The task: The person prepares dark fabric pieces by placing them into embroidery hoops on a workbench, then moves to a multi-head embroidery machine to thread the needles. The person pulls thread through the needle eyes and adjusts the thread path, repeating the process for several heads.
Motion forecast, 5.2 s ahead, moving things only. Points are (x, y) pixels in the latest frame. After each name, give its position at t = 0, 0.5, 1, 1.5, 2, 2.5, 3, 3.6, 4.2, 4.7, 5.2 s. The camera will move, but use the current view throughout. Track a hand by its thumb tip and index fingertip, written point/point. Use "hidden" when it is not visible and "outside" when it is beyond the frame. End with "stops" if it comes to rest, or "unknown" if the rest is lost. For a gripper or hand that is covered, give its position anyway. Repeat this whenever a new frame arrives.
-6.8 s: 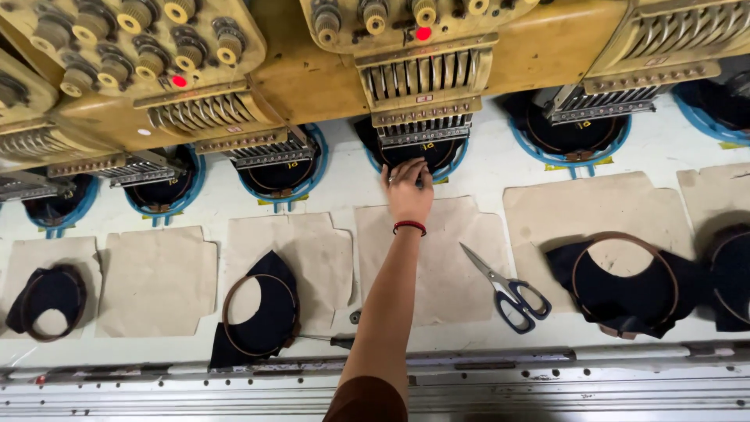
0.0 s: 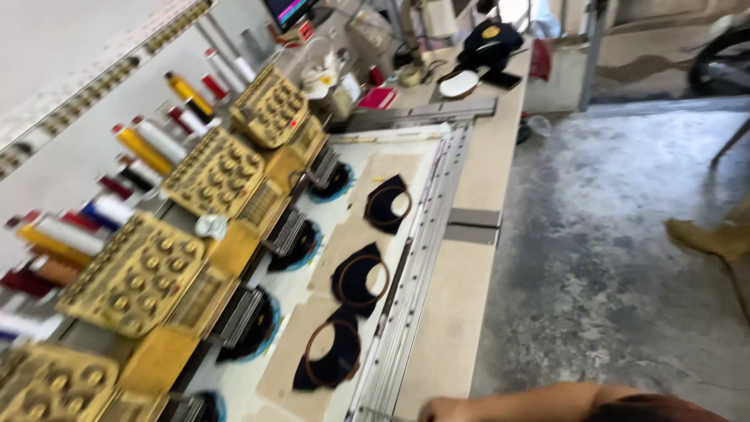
blue-handled scissors: (387, 416) (460, 364) (542, 237) (498, 178) (464, 169) (425, 163) (415, 165) (416, 165) (402, 159) (412, 161) (404, 154)
right hand: outside (470, 357)/(470, 363) (544, 230)/(548, 238) (502, 171)/(512, 174) (464, 156)/(464, 164) (423, 150)/(422, 158) (412, 151)/(417, 158) (413, 151)/(416, 159) (395, 131)/(403, 150) (398, 148)/(406, 156) (367, 136)/(351, 141)

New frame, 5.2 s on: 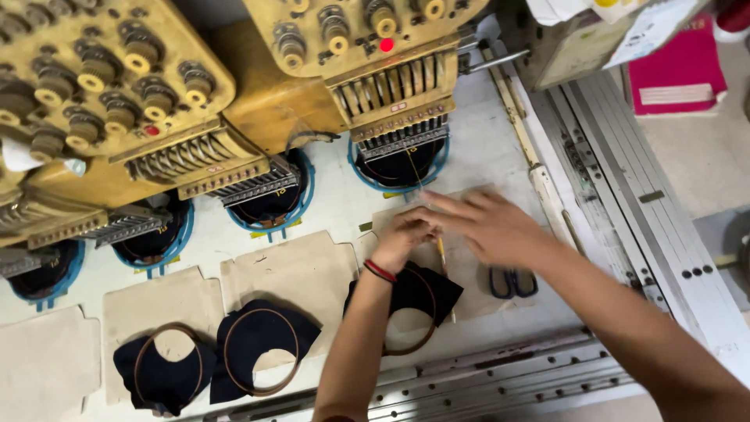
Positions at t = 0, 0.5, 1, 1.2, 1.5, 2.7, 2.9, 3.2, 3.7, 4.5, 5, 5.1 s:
thin yellow embroidery thread: (415, 171) (416, 148) (416, 149) (417, 148) (415, 149) hidden hidden hidden hidden hidden hidden hidden
left hand: (435, 217)/(438, 219) (407, 155)/(413, 152) (407, 151)/(415, 151) (405, 151)/(413, 153) (407, 151)/(411, 154) (408, 156)/(411, 156) stops
right hand: (467, 229)/(428, 213) (418, 140)/(416, 139) (421, 140)/(420, 142) (420, 140)/(420, 143) (418, 142)/(419, 144) (419, 152)/(418, 149) stops

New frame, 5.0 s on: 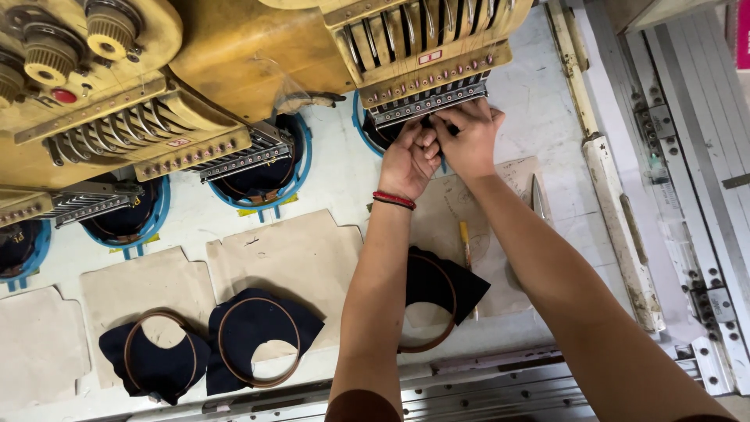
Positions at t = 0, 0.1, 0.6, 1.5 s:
left hand: (420, 126)/(423, 122) (420, 126)/(422, 123) (423, 123)/(423, 125) (415, 142)/(413, 137)
right hand: (433, 119)/(434, 119) (433, 119)/(434, 119) (435, 116)/(435, 116) (483, 169)/(479, 150)

